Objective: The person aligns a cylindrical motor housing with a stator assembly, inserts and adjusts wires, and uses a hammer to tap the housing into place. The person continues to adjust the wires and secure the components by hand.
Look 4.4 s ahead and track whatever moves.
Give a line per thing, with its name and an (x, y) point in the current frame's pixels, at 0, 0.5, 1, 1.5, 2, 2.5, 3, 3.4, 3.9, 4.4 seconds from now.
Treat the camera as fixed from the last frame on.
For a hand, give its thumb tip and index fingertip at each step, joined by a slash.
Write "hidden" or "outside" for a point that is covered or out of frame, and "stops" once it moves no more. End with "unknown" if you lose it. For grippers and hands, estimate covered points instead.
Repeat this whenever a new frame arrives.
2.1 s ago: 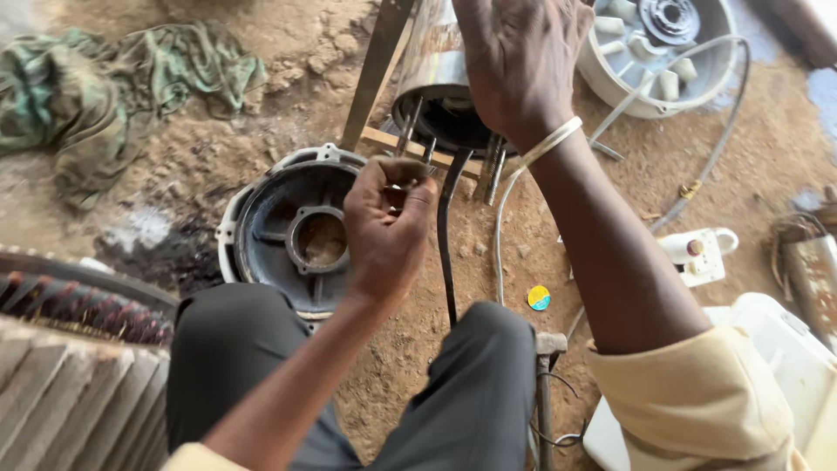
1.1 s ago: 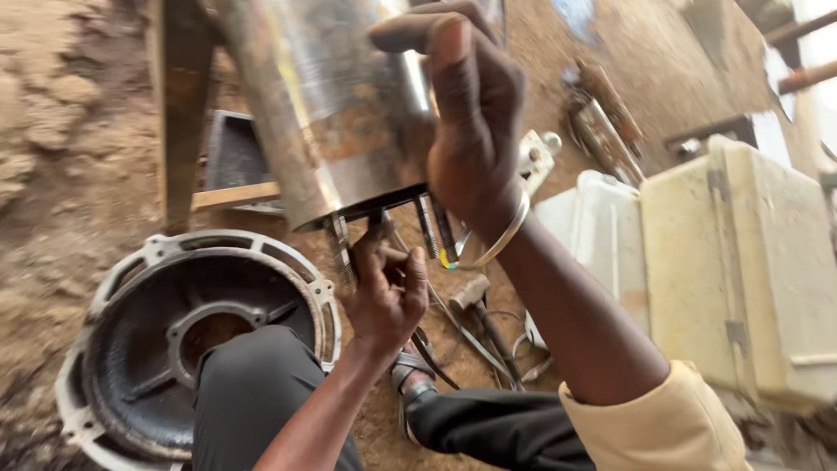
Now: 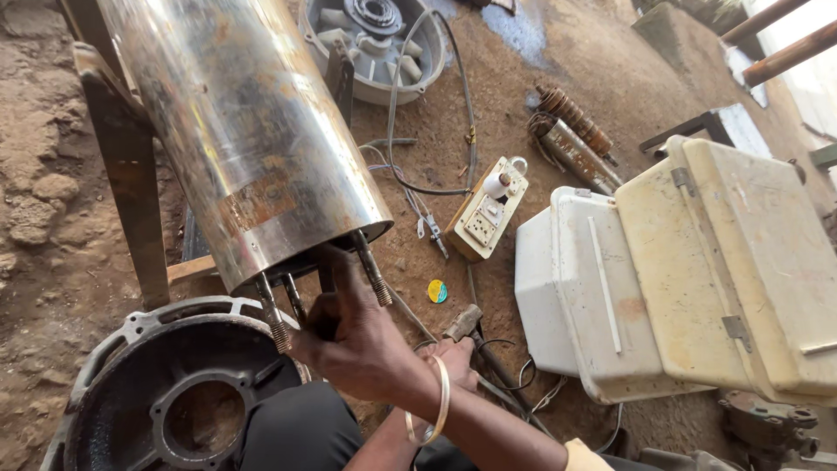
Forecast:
left hand: (470, 373)/(462, 355) (469, 376)/(460, 355) (454, 373)/(449, 351) (455, 364)/(455, 343) (467, 349)/(470, 328) (473, 342)/(481, 322) (485, 343)/(483, 321) (499, 345)/(489, 314) stops
right hand: (288, 340)/(311, 250) (283, 314)/(295, 273) (297, 309)/(316, 277) (306, 310)/(337, 288) (322, 320)/(335, 267) (388, 249)/(396, 251) (392, 247)/(386, 240) (385, 250)/(375, 238) (377, 253)/(374, 241) (376, 250)/(368, 239)

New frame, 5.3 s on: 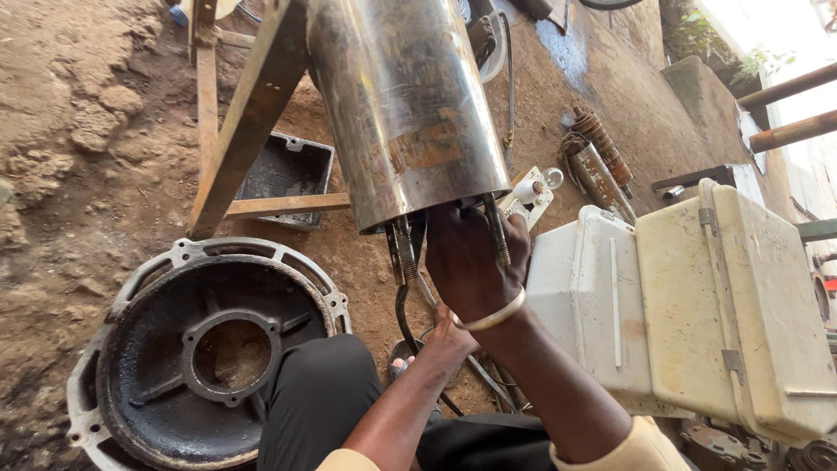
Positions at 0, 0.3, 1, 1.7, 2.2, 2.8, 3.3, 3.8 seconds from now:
black power cable: (403, 321) (401, 314) (451, 371) (444, 361) (439, 363) (436, 366) (466, 385) (459, 381)
left hand: (500, 313)/(491, 290) (484, 315)/(469, 309) (426, 276)/(443, 303) (431, 272)/(451, 295) (436, 270)/(458, 291) (436, 271)/(456, 297) (431, 283)/(433, 280) (430, 274)/(432, 263)
right hand: (435, 224)/(439, 210) (437, 261)/(432, 212) (462, 252)/(448, 200) (446, 222)/(451, 199) (457, 213)/(456, 185) (457, 254)/(469, 209) (399, 298)/(425, 207) (386, 303)/(405, 214)

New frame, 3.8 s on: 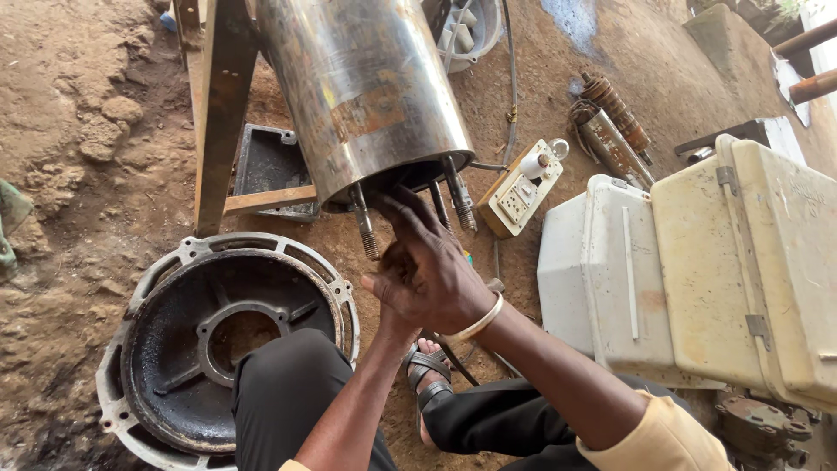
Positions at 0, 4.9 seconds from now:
black power cable: (451, 356) (470, 328)
left hand: (427, 255)/(430, 244) (256, 148)/(311, 104)

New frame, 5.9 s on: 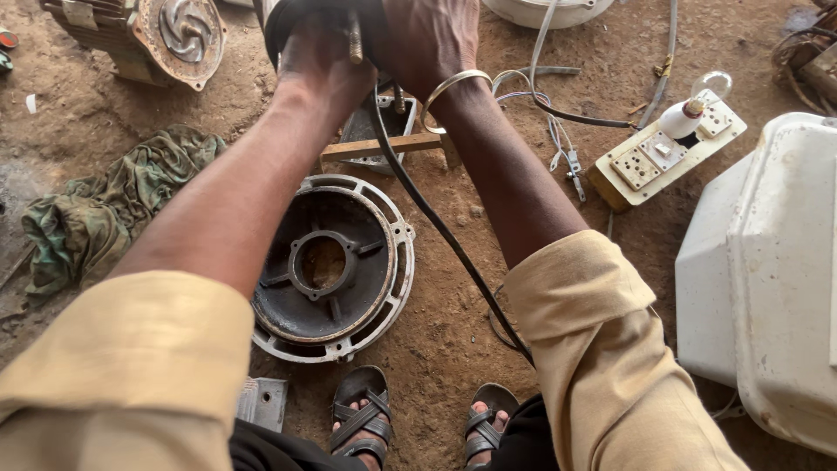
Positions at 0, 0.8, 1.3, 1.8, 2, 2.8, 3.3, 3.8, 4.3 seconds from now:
steel cylindrical motor housing: (333, 20) outside (345, 21) (326, 4) stops
left hand: (313, 89)/(317, 79) (340, 132)/(376, 86) (336, 109)/(355, 54) (284, 101)/(291, 67) (265, 101)/(281, 75) (310, 109)/(314, 102) (374, 86)/(346, 31) (370, 71)/(362, 50) (362, 73)/(340, 18)
right hand: outside/(398, 20) outside outside outside outside unknown

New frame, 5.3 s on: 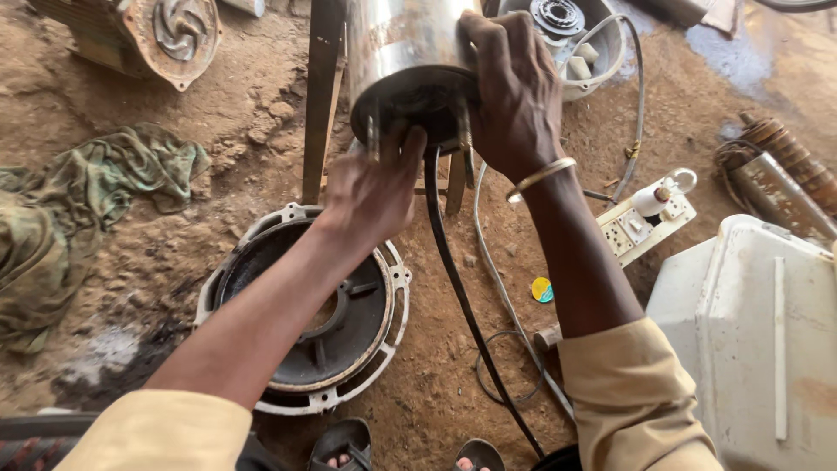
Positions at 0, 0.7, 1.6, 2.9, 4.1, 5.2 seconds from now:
steel cylindrical motor housing: (412, 63) (413, 33) (420, 47) (422, 59) (397, 72) (397, 77)
left hand: (403, 165)/(409, 141) (411, 182)/(419, 138) (433, 190)/(444, 139) (425, 187)/(417, 129) (387, 182)/(378, 132) (377, 189)/(392, 125)
right hand: (456, 69)/(475, 32) (448, 74)/(490, 27) (450, 84)/(496, 24) (464, 79)/(493, 27) (441, 67)/(470, 34) (441, 64)/(464, 51)

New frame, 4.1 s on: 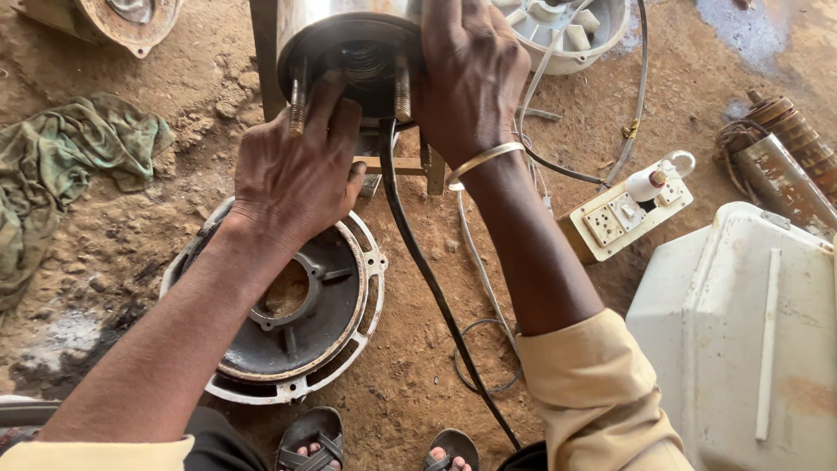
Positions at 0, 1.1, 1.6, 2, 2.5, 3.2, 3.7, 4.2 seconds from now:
steel cylindrical motor housing: (353, 37) (352, 42) (353, 44) (364, 49) (381, 50) (379, 53) (376, 54) (363, 55)
left hand: (354, 162)/(340, 107) (344, 170)/(357, 99) (335, 143)/(354, 81) (364, 158)/(378, 107) (377, 146)/(399, 61) (386, 149)/(417, 82) (381, 149)/(422, 71) (365, 167)/(391, 87)
right hand: (404, 32)/outside (403, 28)/(428, 12) (407, 24)/(431, 10) (427, 30)/outside (428, 35)/(465, 7) (436, 39)/(452, 17) (423, 37)/(448, 9) (441, 69)/(441, 15)

